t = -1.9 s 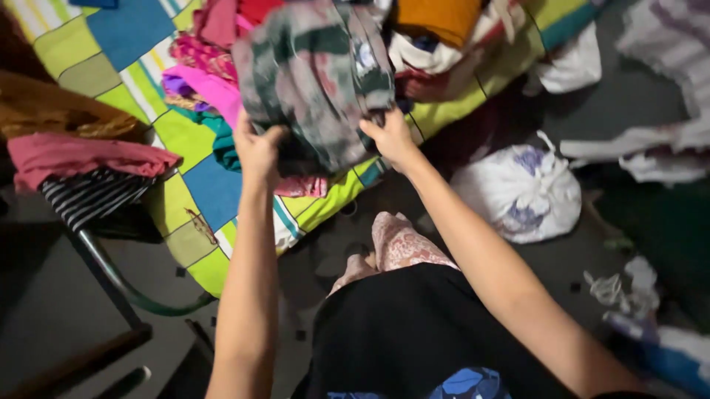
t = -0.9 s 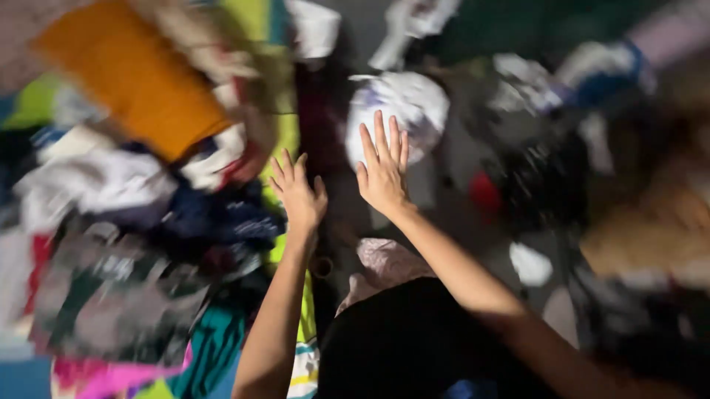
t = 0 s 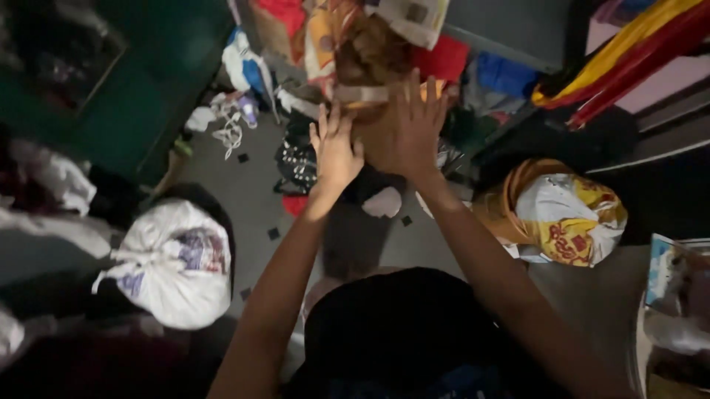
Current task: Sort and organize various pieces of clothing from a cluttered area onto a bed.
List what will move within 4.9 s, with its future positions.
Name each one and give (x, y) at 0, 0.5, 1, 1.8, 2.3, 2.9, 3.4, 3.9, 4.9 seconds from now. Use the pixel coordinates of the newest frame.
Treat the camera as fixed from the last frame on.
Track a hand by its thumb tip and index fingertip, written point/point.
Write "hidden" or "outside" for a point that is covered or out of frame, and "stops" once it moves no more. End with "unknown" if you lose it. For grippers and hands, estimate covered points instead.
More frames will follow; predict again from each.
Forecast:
folded white cloth: hidden hidden outside outside outside outside outside (416, 42) (306, 207)
grey-blue patterned garment: hidden hidden hidden outside outside outside outside (389, 6) (264, 219)
newspaper sheet: (413, 17) (413, 17) (413, 17) (413, 17) (413, 17) (413, 17) outside (357, 2) (345, 251)
left hand: (358, 141)/(353, 114) (394, 62)/(398, 33) (399, 36)/(399, 10) outside outside outside (398, 2)/outside (392, 51)/(394, 28) (305, 246)/(291, 240)
right hand: (394, 127)/(401, 82) (420, 57)/(424, 21) (412, 30)/(421, 7) outside outside outside (419, 8)/outside (422, 67)/(423, 68) (312, 187)/(302, 198)

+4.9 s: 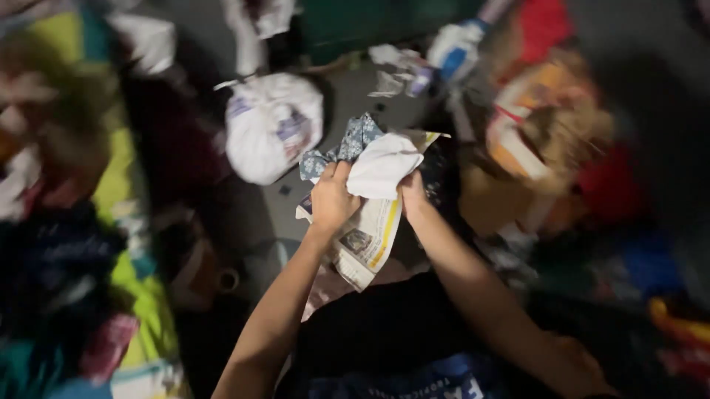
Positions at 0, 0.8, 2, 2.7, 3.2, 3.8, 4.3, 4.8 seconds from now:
folded white cloth: (384, 166) outside outside outside outside hidden hidden hidden
grey-blue patterned garment: (344, 144) outside (49, 355) stops
newspaper sheet: (372, 227) (22, 329) (93, 205) (202, 149) (269, 145) (457, 169) (631, 197) (623, 183)
left hand: (352, 189)/(349, 173) outside (53, 244)/(82, 231) (188, 190)/(201, 196) (237, 168)/(248, 169) (428, 138)/(428, 138) (626, 145)/(619, 122) (628, 170)/(647, 126)
right hand: (402, 161)/(385, 160) outside (86, 200)/(81, 202) (234, 152)/(231, 151) (324, 182)/(316, 178) (534, 216)/(528, 220) outside outside

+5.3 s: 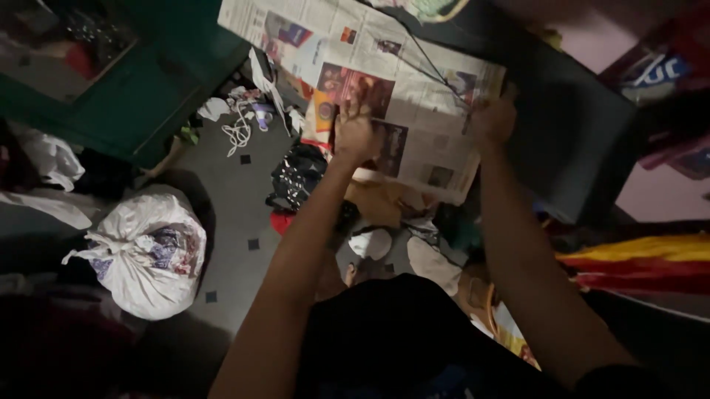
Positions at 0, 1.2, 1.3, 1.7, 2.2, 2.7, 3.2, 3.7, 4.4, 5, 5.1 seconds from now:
newspaper sheet: (383, 98) (397, 83) (400, 84) (416, 77) (454, 77) (457, 57) (457, 57) hidden hidden hidden hidden
left hand: (382, 129)/(365, 99) (342, 68)/(334, 38) (343, 70)/(332, 38) (330, 80)/(327, 56) (350, 116)/(341, 92) (290, 189)/(268, 176) outside outside outside outside outside
right hand: (479, 100)/(512, 80) (363, 89)/(386, 62) (364, 79)/(388, 55) (377, 65)/(412, 58) (414, 84)/(432, 64) (324, 156)/(331, 127) (243, 342)/(212, 324) outside outside outside outside

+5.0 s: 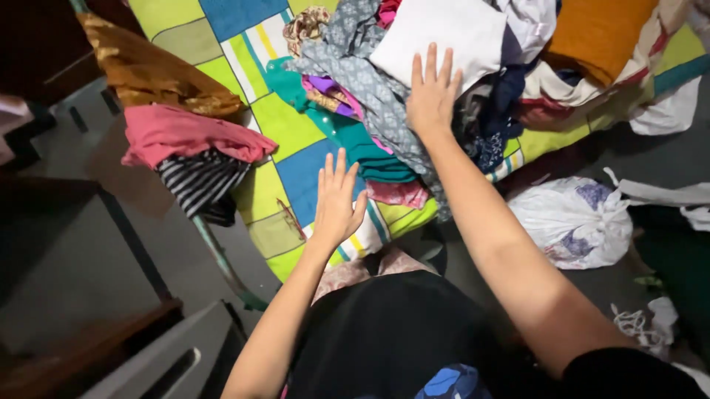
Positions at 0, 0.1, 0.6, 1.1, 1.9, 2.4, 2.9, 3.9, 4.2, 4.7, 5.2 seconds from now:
folded white cloth: (442, 39) (442, 39) (381, 111) (386, 130) (385, 137) (351, 157) (385, 169) (304, 179) (288, 156) stops
left hand: (363, 195)/(357, 165) (356, 182)/(350, 155) (335, 127)/(358, 124) (329, 149)/(352, 153) (330, 103)/(357, 109) (352, 137)/(378, 134) (338, 150)/(366, 148) (289, 191)/(286, 185) (285, 193)/(272, 187) (370, 136)/(355, 115) (377, 130)/(376, 125)
right hand: (414, 97)/(419, 54) (425, 84)/(421, 51) (405, 121)/(395, 104) (410, 132)/(394, 116) (378, 127)/(373, 111) (418, 115)/(364, 116) (414, 136)/(370, 135) (327, 181)/(332, 164) (318, 173)/(340, 147) (382, 134)/(393, 113) (408, 124)/(411, 128)

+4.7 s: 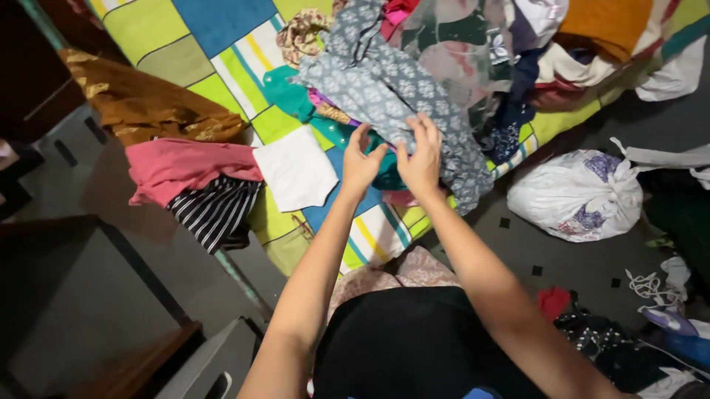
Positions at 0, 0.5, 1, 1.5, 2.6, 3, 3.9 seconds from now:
grey-blue patterned garment: (394, 94) (378, 94) (420, 122) (460, 198) (525, 364) (587, 354) (626, 329)
left hand: (384, 145)/(365, 123) (392, 138)/(388, 131) (442, 137)/(450, 137) (484, 223)/(501, 228) (601, 382)/(602, 362) (530, 291)/(499, 293) (621, 324)/(616, 324)
right hand: (399, 142)/(409, 120) (423, 127)/(426, 131) (464, 191)/(450, 193) (485, 199)/(466, 193) (510, 295)/(507, 286) (548, 330)/(535, 318) (575, 291)/(577, 269)

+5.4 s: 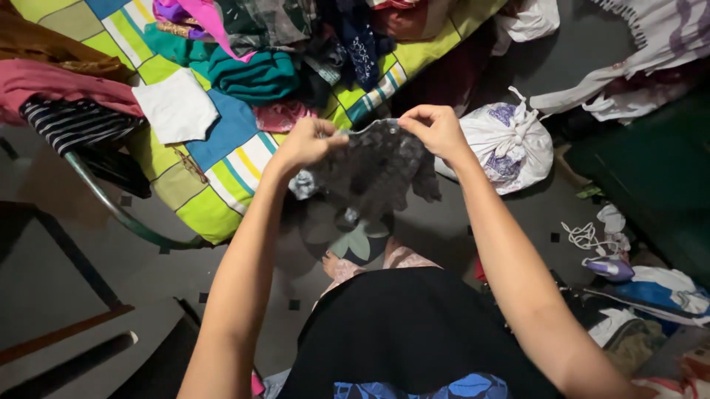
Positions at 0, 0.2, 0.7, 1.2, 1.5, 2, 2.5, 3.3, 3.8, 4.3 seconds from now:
grey-blue patterned garment: (372, 166) (362, 166) (352, 153) (344, 157) (349, 156) (342, 168) (334, 170) (361, 178) (354, 178) (359, 188)
left hand: (346, 141)/(330, 148) (321, 141)/(320, 136) (294, 133)/(300, 125) (271, 158)/(272, 155) (275, 160)/(279, 139) (282, 157)/(283, 155) (279, 155)/(269, 160) (346, 141)/(355, 151) (350, 148)/(360, 154) (361, 156)/(357, 152)
right hand: (402, 122)/(401, 122) (403, 122)/(404, 123) (410, 152)/(409, 121) (406, 134)/(415, 116) (419, 118)/(424, 119) (416, 130)/(406, 120) (404, 120)/(409, 118) (357, 149)/(355, 142) (363, 153)/(361, 148) (363, 146)/(367, 140)

